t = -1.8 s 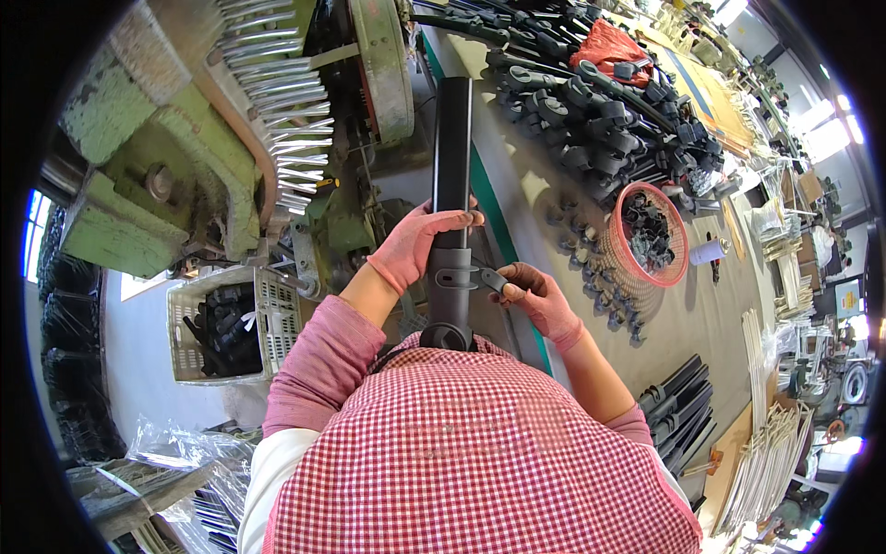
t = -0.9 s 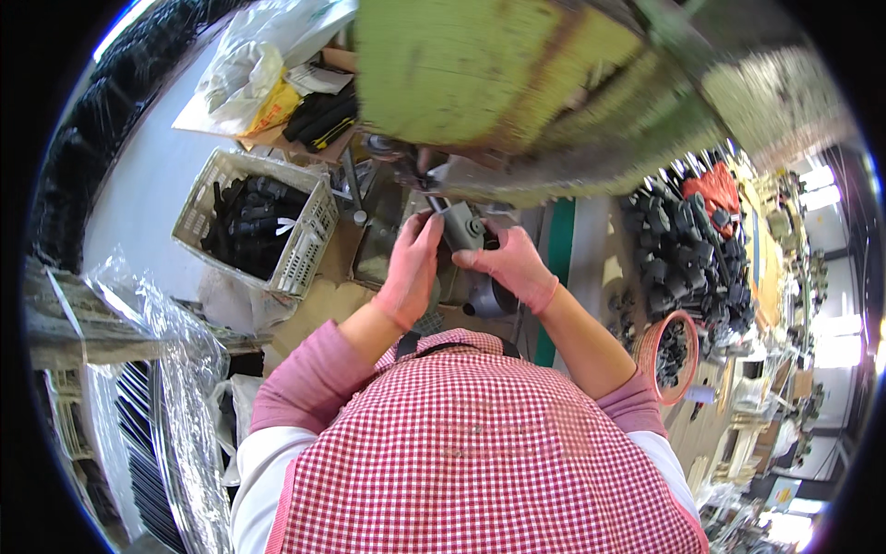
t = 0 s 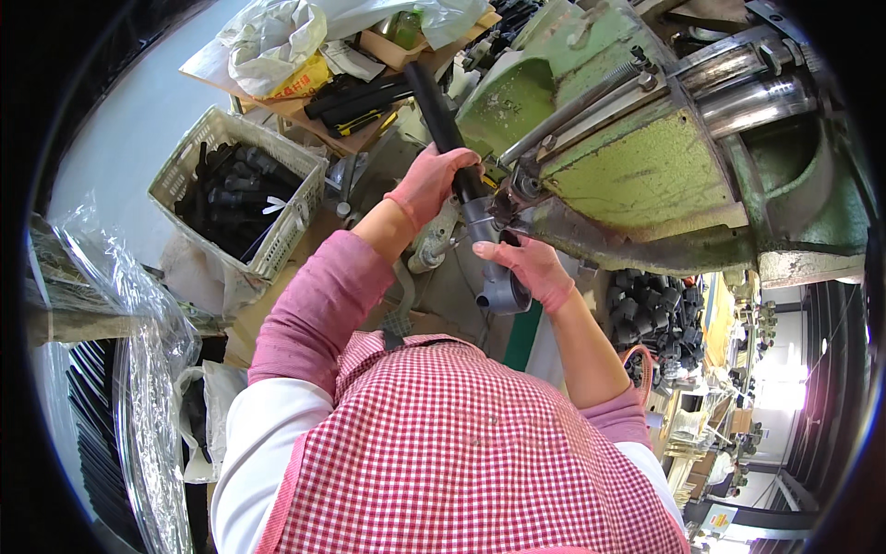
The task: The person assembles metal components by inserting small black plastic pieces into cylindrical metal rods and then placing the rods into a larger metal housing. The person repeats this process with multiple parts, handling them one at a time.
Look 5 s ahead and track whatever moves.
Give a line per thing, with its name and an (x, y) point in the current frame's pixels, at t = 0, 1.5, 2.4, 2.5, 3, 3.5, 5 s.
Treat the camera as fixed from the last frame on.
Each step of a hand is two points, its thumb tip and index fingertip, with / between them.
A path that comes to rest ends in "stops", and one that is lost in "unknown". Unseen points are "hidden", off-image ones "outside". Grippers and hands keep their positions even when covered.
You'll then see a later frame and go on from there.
black rod with grey joint housing: (469, 194) (556, 306) hidden hidden hidden hidden hidden
black rod with grey joint housing: (581, 495) (581, 495) (587, 493) (585, 493) (637, 423) (628, 366) (507, 235)
left hand: (474, 152)/(469, 154) (353, 160)/(352, 172) (444, 332)/(443, 318) (458, 334)/(461, 319) (620, 380)/(613, 385) (619, 336)/(613, 342) (430, 212)/(438, 209)
right hand: (477, 253)/(484, 240) (532, 351)/(547, 335) (551, 485)/(558, 497) (547, 487)/(555, 500) (589, 415)/(590, 413) (554, 420)/(559, 423) (497, 251)/(487, 225)

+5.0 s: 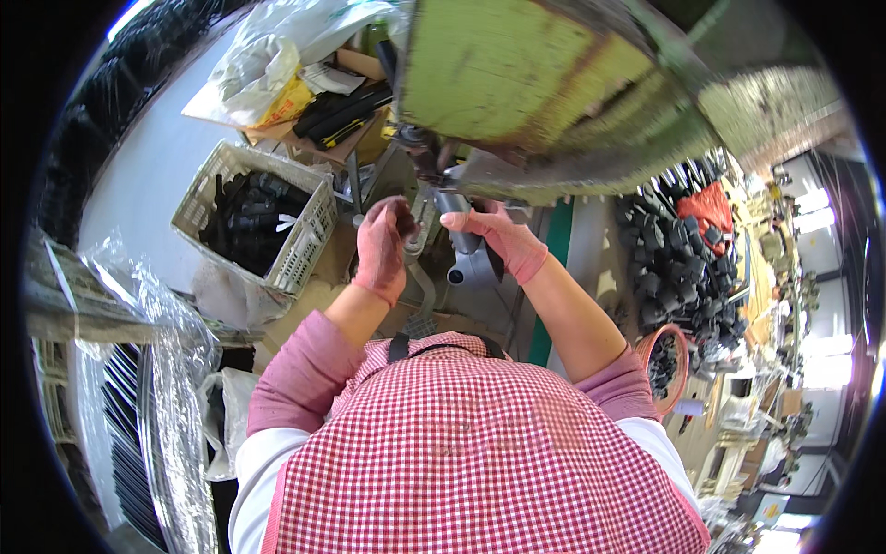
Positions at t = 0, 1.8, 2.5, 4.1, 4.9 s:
black rod with grey joint housing: (443, 198) (396, 181) (584, 286) hidden hidden
left hand: (394, 198)/(405, 195) (387, 175)/(403, 174) (336, 186)/(336, 193) (783, 478)/(781, 495) (789, 480)/(793, 458)
right hand: (452, 222)/(449, 201) (413, 246)/(449, 226) (536, 328)/(562, 327) (588, 519)/(595, 524) (588, 515)/(596, 525)

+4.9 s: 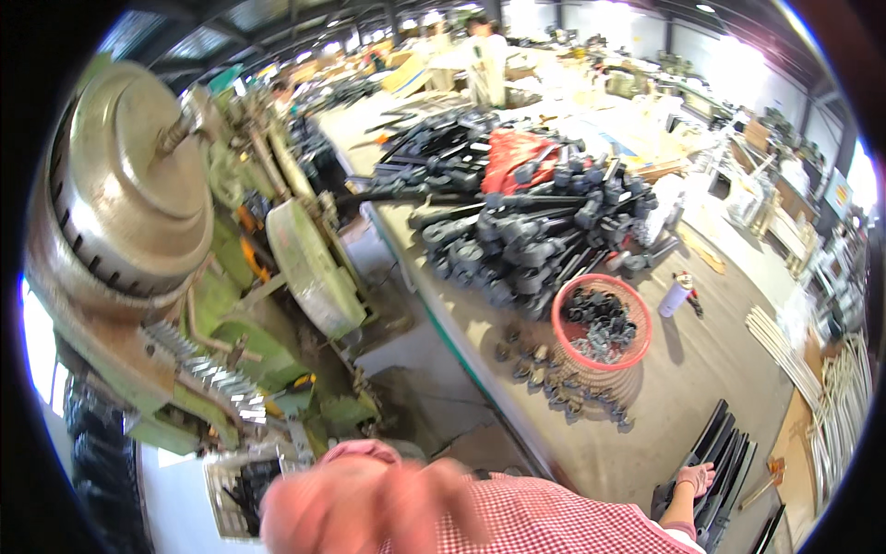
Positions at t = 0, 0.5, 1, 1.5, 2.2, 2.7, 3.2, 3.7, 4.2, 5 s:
black rod with grey joint housing: (695, 458) (695, 458) (695, 458) (695, 458) (686, 458) (655, 448) hidden hidden hidden hidden
left hand: outside/(448, 535) (363, 509)/(391, 502) outside (482, 537)/(477, 498) outside (453, 451)/(473, 439) (381, 502)/(391, 494) (296, 524)/(309, 526) outside (231, 553)/(230, 551)
right hand: (692, 470)/(710, 467) (681, 446)/(708, 438) (686, 447)/(700, 444) (672, 473)/(699, 468) (675, 475)/(694, 470) (637, 452)/(666, 445) (517, 415)/(513, 411) (406, 474)/(414, 472) (252, 445)/(253, 439) (285, 365)/(291, 361)

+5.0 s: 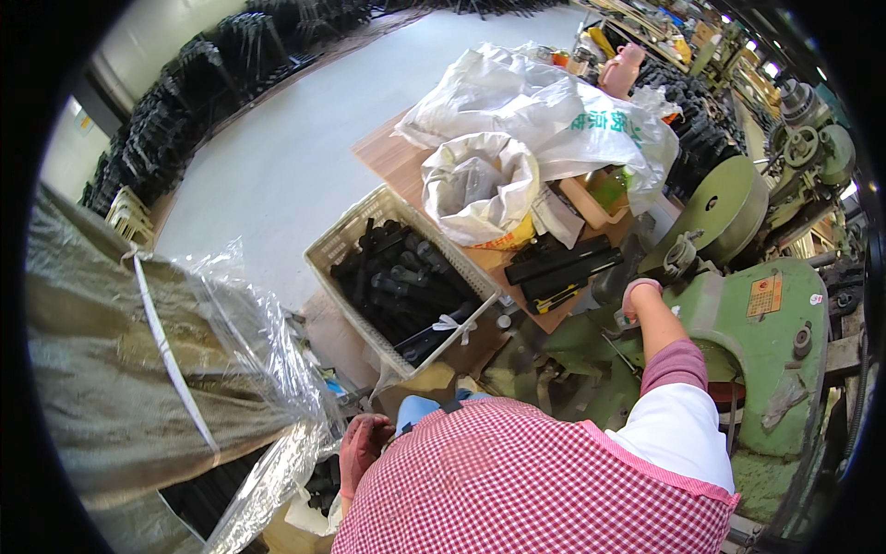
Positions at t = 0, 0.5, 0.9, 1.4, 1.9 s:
left hand: (388, 434)/(386, 425) (372, 296)/(380, 301) (348, 291)/(351, 291) (377, 313)/(380, 305) (372, 339)/(372, 328)
right hand: (636, 322)/(638, 321) (615, 309)/(620, 301) (562, 267)/(561, 259) (561, 238)/(567, 253) (547, 234)/(563, 230)

